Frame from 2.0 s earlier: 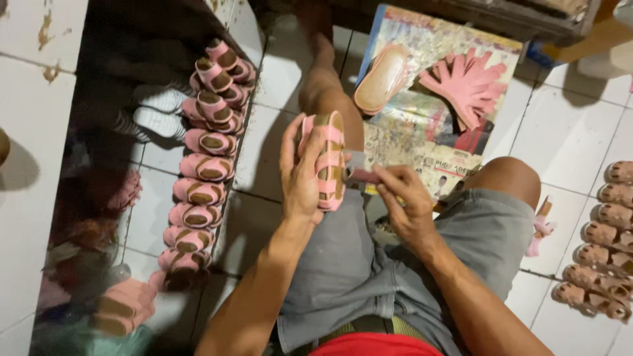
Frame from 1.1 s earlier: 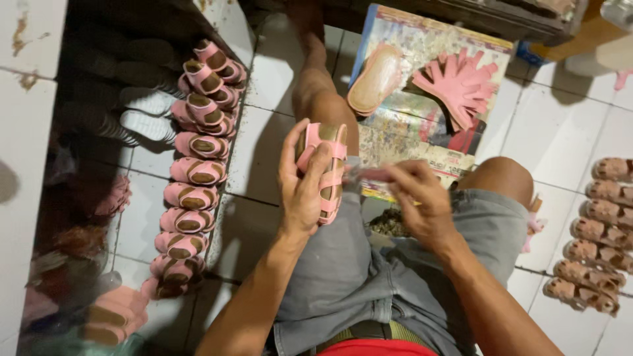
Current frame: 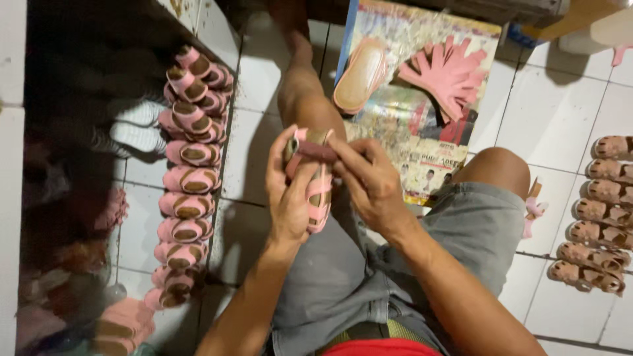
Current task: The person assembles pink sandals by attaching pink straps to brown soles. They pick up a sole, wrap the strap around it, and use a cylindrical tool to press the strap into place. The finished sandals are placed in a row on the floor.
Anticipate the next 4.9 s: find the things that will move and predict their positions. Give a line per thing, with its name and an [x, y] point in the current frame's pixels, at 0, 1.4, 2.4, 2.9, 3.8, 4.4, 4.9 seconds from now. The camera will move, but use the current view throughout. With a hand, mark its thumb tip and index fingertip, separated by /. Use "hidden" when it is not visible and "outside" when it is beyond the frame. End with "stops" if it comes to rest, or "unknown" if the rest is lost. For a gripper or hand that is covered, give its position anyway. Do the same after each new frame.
pink sandal on a last: [314, 180] [370, 187] [237, 211] [221, 203] [175, 147] [179, 143] [179, 143]
maroon cylindrical tool with white tip: [324, 153] [411, 281] [388, 163] [357, 140] [380, 146] stops
left hand: [314, 158]/[297, 129] [295, 155]/[376, 151] [212, 230]/[194, 203] [197, 233]/[158, 200] [164, 104]/[142, 110] [368, 55]/[361, 40] [363, 50]/[355, 44]
right hand: [346, 172]/[341, 149] [387, 224]/[411, 203] [381, 169]/[382, 154] [354, 139]/[362, 114] [476, 207]/[488, 187] [481, 213]/[486, 203] [484, 189]/[485, 183]

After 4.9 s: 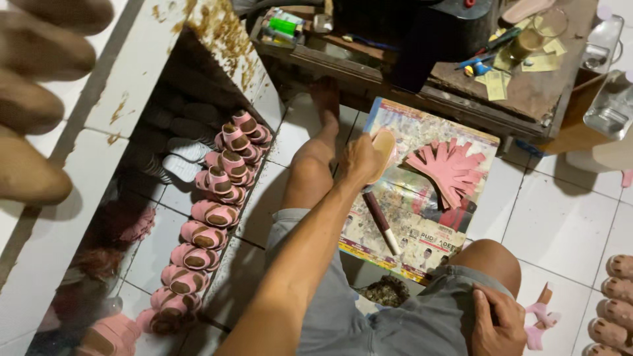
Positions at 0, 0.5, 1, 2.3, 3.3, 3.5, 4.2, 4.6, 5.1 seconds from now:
wooden shoe last: [30, 170] [30, 170] outside [418, 326] [409, 257] [418, 272] [409, 302] outside [428, 298]
pink-edged brown sole: [381, 151] [370, 148] [367, 157] [386, 163] [400, 226] [411, 233] [424, 263] [451, 353] [438, 262]
left hand: [381, 142]/[375, 135] [370, 163]/[369, 150] [30, 67]/outside [395, 158]/[381, 137] [428, 317]/[389, 234] [441, 342]/[396, 233] outside/[413, 254] outside/[449, 349] outside/[418, 256]
right hand: [475, 280]/[475, 275] [462, 257]/[463, 254] [460, 253]/[460, 251] [444, 331]/[422, 301] [408, 299]/[443, 271] [418, 319]/[457, 291] [456, 353]/[427, 287] outside/[437, 344] [423, 342]/[464, 326]

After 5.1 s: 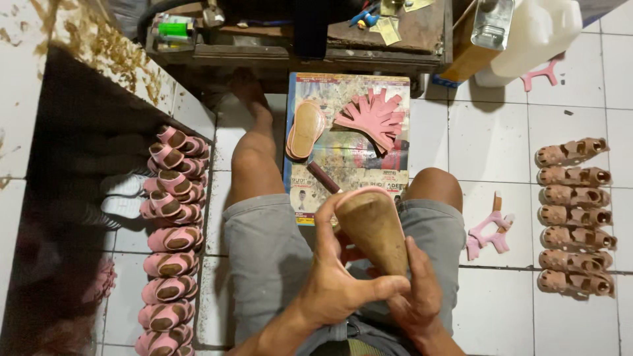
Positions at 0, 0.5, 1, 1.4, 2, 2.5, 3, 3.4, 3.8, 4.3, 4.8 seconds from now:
wooden shoe last: [375, 231] [321, 196] [368, 160] [377, 122] [385, 192] [355, 213] [346, 301] [342, 321] outside outside outside
pink-edged brown sole: [368, 194] [342, 214] [359, 197] [373, 183] [396, 160] [382, 230] hidden hidden hidden hidden hidden
pink fan-shaped strap piece: [371, 118] [371, 118] [372, 113] [486, 108] [428, 196] [415, 214] [342, 266] [340, 290] [339, 332] [334, 337] [334, 338]
left hand: [399, 283]/[347, 193] [330, 207]/[306, 169] [390, 166]/[357, 129] [402, 115]/[369, 87] [412, 238]/[366, 152] [368, 242]/[338, 176] [360, 340]/[375, 264] outside/[359, 315] outside/[350, 352] outside/[328, 313] outside/[331, 321]
right hand: [383, 271]/[411, 243] [359, 185]/[371, 163] [368, 105]/[367, 109] [493, 88]/[490, 88] [390, 237]/[415, 209] [411, 237]/[435, 206] [352, 281]/[377, 228] [350, 300]/[343, 269] [349, 343]/[337, 310] outside/[329, 327] [340, 355]/[325, 329]

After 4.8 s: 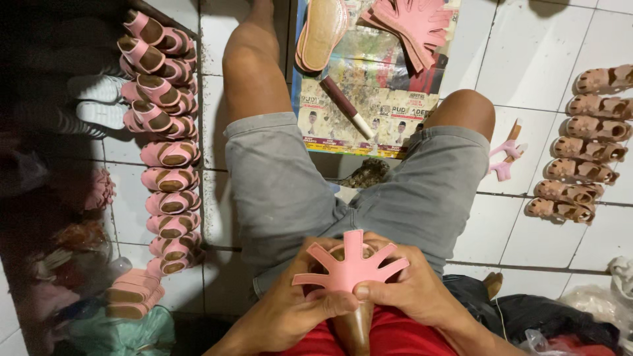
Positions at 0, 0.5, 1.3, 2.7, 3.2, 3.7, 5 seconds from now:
wooden shoe last: [352, 307] [352, 307] [349, 310] [319, 334] [306, 328] [352, 322] [343, 274]
pink-edged brown sole: hidden hidden hidden [302, 271] [306, 301] hidden hidden
pink fan-shaped strap piece: [350, 270] [351, 272] [347, 276] [302, 301] [305, 336] [349, 291] [346, 233]
left hand: [349, 300]/[348, 256] [348, 307]/[347, 254] [346, 309]/[342, 258] [287, 332]/[283, 273] [314, 328]/[307, 267] [337, 322]/[348, 260] [317, 236]/[335, 224]
right hand: [359, 290]/[341, 262] [359, 291]/[346, 260] [358, 300]/[342, 257] [352, 300]/[342, 301] [346, 330]/[292, 230] [360, 307]/[349, 274] [367, 241]/[342, 211]

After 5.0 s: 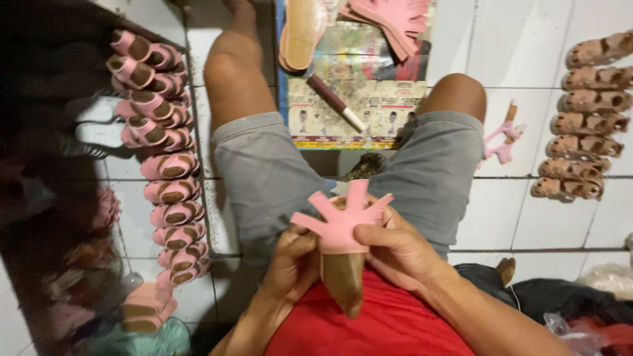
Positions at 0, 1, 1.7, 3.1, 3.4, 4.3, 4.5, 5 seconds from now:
wooden shoe last: [342, 265] [383, 311] [405, 320] [357, 326] [359, 323] [358, 319] [349, 318] [339, 316]
pink-edged brown sole: hidden hidden hidden hidden hidden hidden [341, 278] [324, 271]
pink fan-shaped strap piece: [342, 224] [395, 277] [377, 326] [365, 303] [367, 302] [369, 309] [351, 306] [327, 298]
left hand: [314, 231]/[332, 218] [353, 273]/[360, 275] [381, 329]/[405, 288] [367, 322]/[358, 279] [363, 321]/[353, 282] [362, 335]/[351, 295] [341, 321]/[334, 272] [317, 313]/[309, 270]
right hand: [361, 228]/[335, 203] [430, 278]/[390, 258] [436, 336]/[410, 323] [358, 260]/[375, 267] [393, 284]/[376, 262] [390, 309]/[367, 288] [399, 287]/[366, 254] [356, 267]/[357, 272]

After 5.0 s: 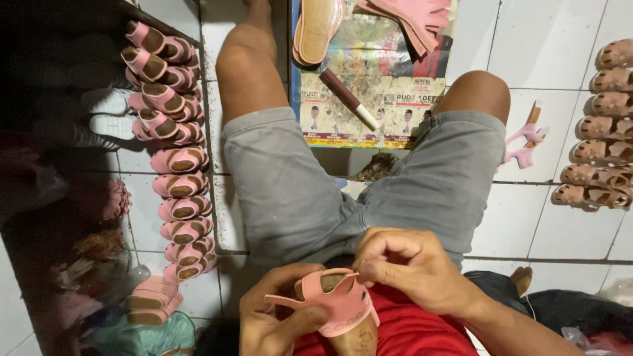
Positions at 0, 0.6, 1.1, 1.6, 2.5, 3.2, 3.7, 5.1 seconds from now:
wooden shoe last: [346, 321] [351, 330] [354, 324] [357, 329] [360, 339] [380, 316] [384, 325] [384, 342]
pink-edged brown sole: [331, 273] [351, 286] hidden hidden hidden hidden hidden hidden
pink fan-shaped strap piece: [334, 302] [349, 317] [352, 304] [355, 312] [371, 338] [383, 298] [392, 317] [383, 335]
left hand: [323, 317]/[316, 272] [339, 333]/[333, 278] [347, 318]/[341, 271] [352, 332]/[346, 284] outside/[367, 313] [369, 323]/[355, 292] [363, 297]/[368, 276] [373, 320]/[396, 261]
right hand: [366, 271]/[367, 276] [371, 291]/[324, 239] [377, 270]/[371, 270] [379, 270]/[380, 281] [383, 319]/[344, 262] [410, 302]/[395, 261] [425, 318]/[403, 270] [407, 344]/[422, 243]

